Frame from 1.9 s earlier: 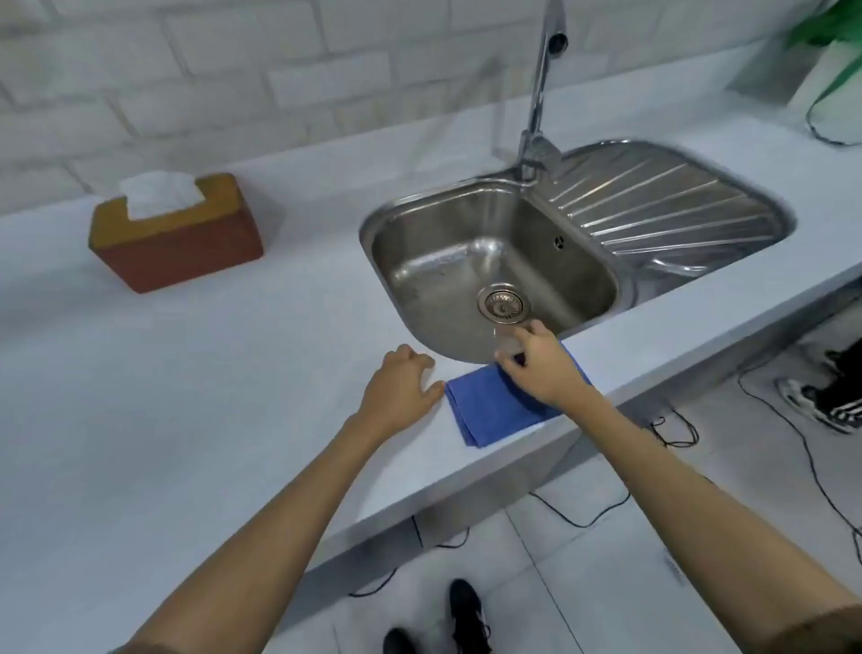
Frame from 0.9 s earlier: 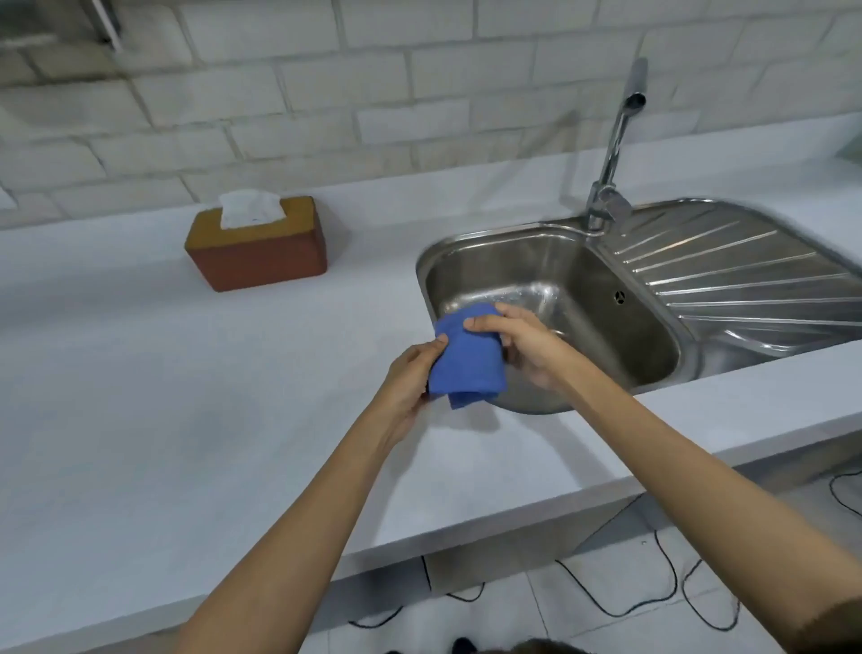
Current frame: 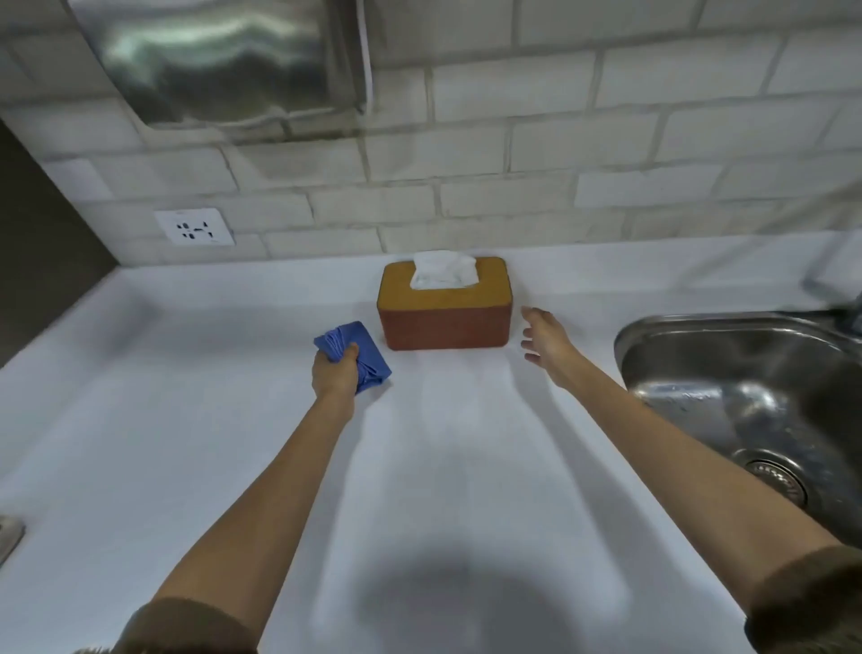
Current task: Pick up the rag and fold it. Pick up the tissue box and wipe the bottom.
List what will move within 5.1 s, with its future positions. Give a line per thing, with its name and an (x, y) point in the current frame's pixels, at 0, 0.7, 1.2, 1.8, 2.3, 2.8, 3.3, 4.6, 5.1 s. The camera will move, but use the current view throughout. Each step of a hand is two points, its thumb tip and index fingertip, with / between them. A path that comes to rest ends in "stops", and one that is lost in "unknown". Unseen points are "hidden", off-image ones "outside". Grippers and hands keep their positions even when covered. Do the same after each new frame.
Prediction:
blue rag: (356, 355) (369, 308) (378, 343) (375, 398) (381, 387) (402, 354) (401, 391) (421, 346) (421, 339)
red-brown tissue box with yellow lid: (446, 303) (445, 300) (462, 345) (483, 420) (481, 410) (485, 394) (482, 384) stops
left hand: (354, 346)/(347, 349) (381, 292)/(375, 300) (389, 328)/(378, 336) (392, 360)/(376, 391) (365, 354)/(394, 363) (414, 358)/(407, 321) (418, 398)/(399, 361) (438, 355)/(422, 320) (439, 347)/(419, 314)
right hand: (521, 308)/(527, 311) (512, 292)/(510, 290) (536, 319)/(536, 322) (536, 489)/(563, 357) (543, 466)/(558, 350) (546, 443)/(555, 362) (547, 434)/(555, 359) (542, 431)/(551, 352) (542, 429)/(551, 350)

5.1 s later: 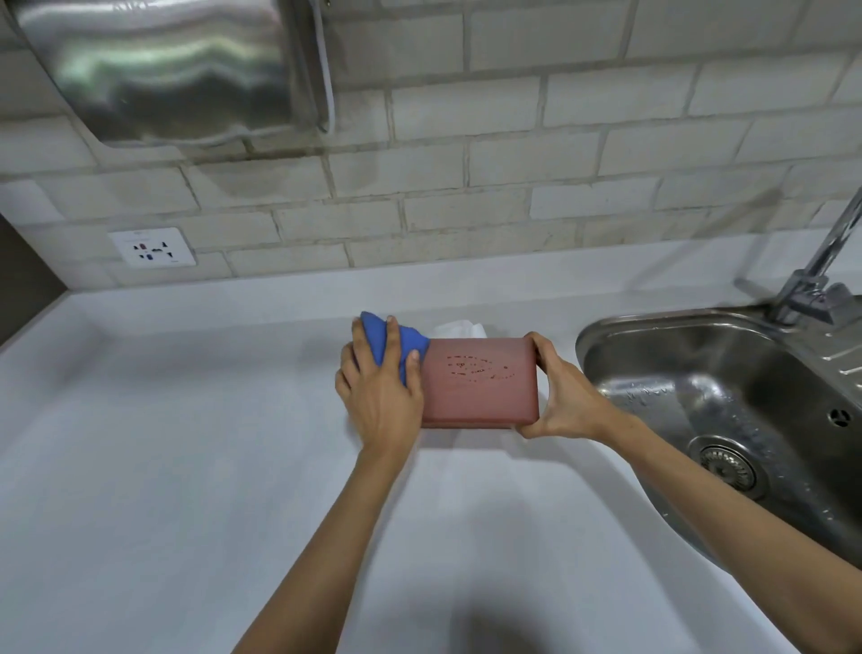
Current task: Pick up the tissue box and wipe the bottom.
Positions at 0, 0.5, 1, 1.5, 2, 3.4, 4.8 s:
blue rag: (392, 347) (409, 345) (428, 344) (449, 341) (467, 339) (469, 351) (368, 417)
red-brown tissue box with yellow lid: (453, 382) (453, 380) (450, 379) (452, 380) (451, 379) (451, 382) (425, 403)
left hand: (409, 353)/(389, 322) (426, 356)/(408, 326) (447, 357)/(431, 325) (465, 360)/(454, 326) (483, 357)/(474, 322) (481, 372)/(471, 335) (405, 405)/(356, 398)
right hand: (512, 425)/(516, 350) (512, 425)/(515, 349) (510, 422)/(516, 345) (513, 422)/(517, 346) (512, 422)/(518, 346) (516, 426)/(518, 350) (451, 477)/(455, 435)

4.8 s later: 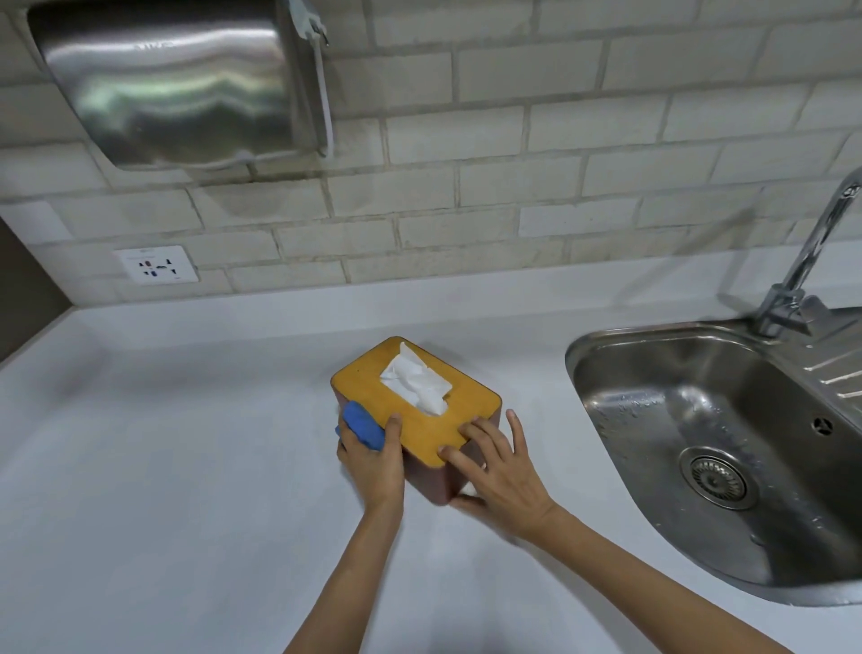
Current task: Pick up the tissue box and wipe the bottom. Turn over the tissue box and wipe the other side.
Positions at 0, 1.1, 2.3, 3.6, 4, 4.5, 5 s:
blue rag: (362, 425) (342, 418) (347, 420) (376, 361) (374, 351) (389, 346) (393, 338)
red-brown tissue box with yellow lid: (418, 411) (443, 402) (447, 412) (452, 388) stops
left hand: (398, 413)/(351, 407) (346, 410)/(348, 408) (371, 379)/(364, 398) (388, 366)/(372, 334) (386, 355)/(371, 327) (402, 356)/(389, 333) (408, 350)/(394, 323)
right hand: (442, 482)/(446, 441) (529, 329)/(501, 348) (546, 363)/(515, 381) (502, 354)/(493, 360) stops

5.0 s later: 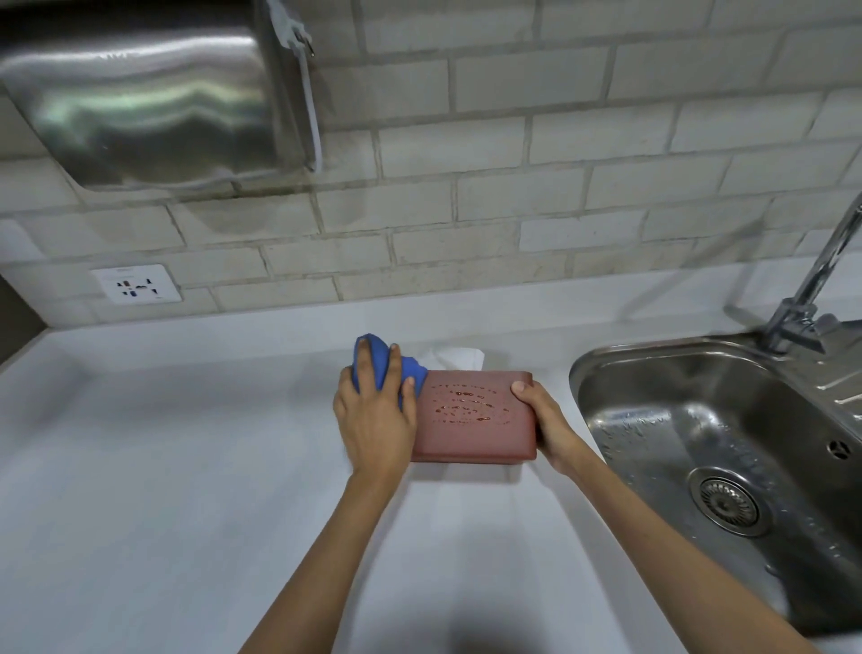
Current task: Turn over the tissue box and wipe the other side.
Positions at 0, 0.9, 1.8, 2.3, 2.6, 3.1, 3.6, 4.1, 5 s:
blue rag: (388, 368) (384, 391) (413, 416) (428, 419) (453, 382) (471, 387) (399, 377) (382, 371) (395, 406)
left hand: (404, 381)/(389, 351) (405, 401)/(393, 374) (443, 441)/(440, 416) (457, 445)/(455, 417) (486, 406)/(481, 377) (506, 415)/(498, 388) (439, 381)/(423, 360) (400, 375)/(381, 354) (417, 391)/(381, 393)
right hand: (507, 385)/(500, 386) (510, 386)/(503, 385) (511, 387)/(508, 388) (512, 388)/(510, 391) (506, 386)/(511, 391) (515, 380)/(514, 393) (512, 383)/(520, 398) (515, 383)/(522, 399) (459, 412)/(469, 401)

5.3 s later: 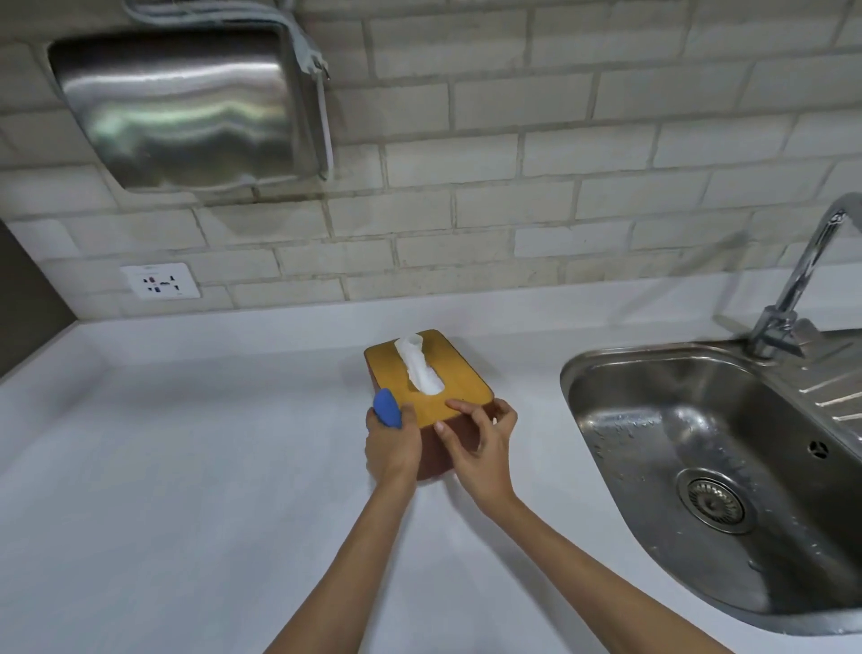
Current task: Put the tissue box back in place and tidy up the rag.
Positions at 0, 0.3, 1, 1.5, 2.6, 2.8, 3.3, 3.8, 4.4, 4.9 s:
blue rag: (387, 407) (390, 408) (480, 456) (576, 450) (713, 635) (710, 640) (710, 640) (710, 640) hidden hidden
red-brown tissue box with yellow lid: (430, 398) (427, 395) (424, 399) (424, 399) (424, 399) (424, 399) (424, 399) (427, 397) (415, 389) (411, 350)
left hand: (405, 404)/(386, 409) (407, 410)/(380, 408) (476, 441)/(482, 443) (596, 455)/(624, 450) outside/(698, 632) outside/(692, 623) (562, 482)/(532, 472) (423, 412)/(405, 444) (356, 380)/(341, 382) (340, 305)/(335, 317)
right hand: (436, 427)/(445, 404) (441, 436)/(443, 411) (534, 441)/(509, 467) (648, 501)/(612, 481) outside outside (655, 476)/(654, 476) (501, 381)/(507, 387) (465, 357)/(499, 354) (428, 359)/(456, 343)

